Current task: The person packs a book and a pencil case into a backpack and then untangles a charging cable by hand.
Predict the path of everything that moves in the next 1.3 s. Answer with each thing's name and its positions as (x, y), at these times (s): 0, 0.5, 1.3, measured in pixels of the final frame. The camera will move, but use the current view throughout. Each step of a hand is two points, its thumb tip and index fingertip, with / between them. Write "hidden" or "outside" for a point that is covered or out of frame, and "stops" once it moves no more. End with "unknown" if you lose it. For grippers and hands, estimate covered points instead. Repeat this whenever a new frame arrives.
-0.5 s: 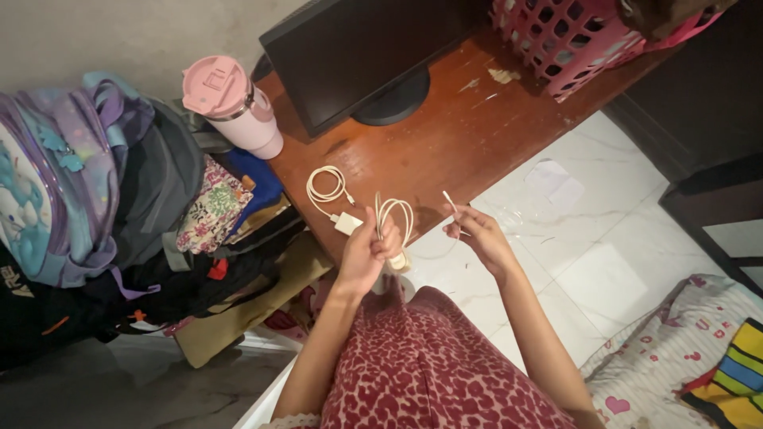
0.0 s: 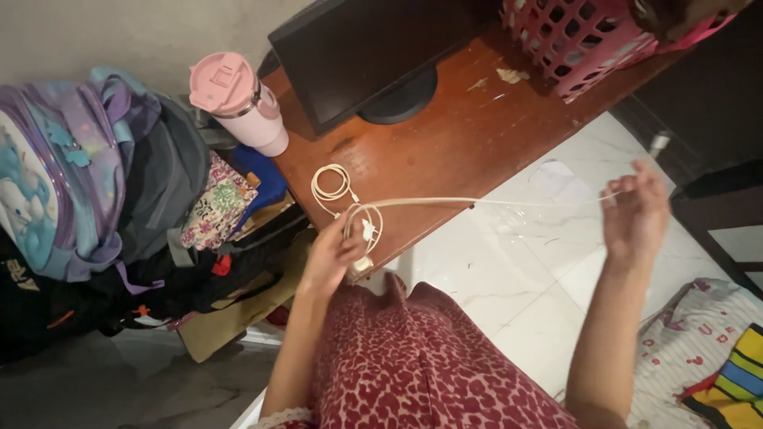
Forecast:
white charging cable with adapter: (372, 217) (373, 206) (421, 229)
left hand: (344, 216)/(357, 226) (346, 204)/(365, 203) (420, 238)/(430, 253)
right hand: (637, 173)/(632, 166) (566, 201)/(564, 198) (535, 142)/(535, 142)

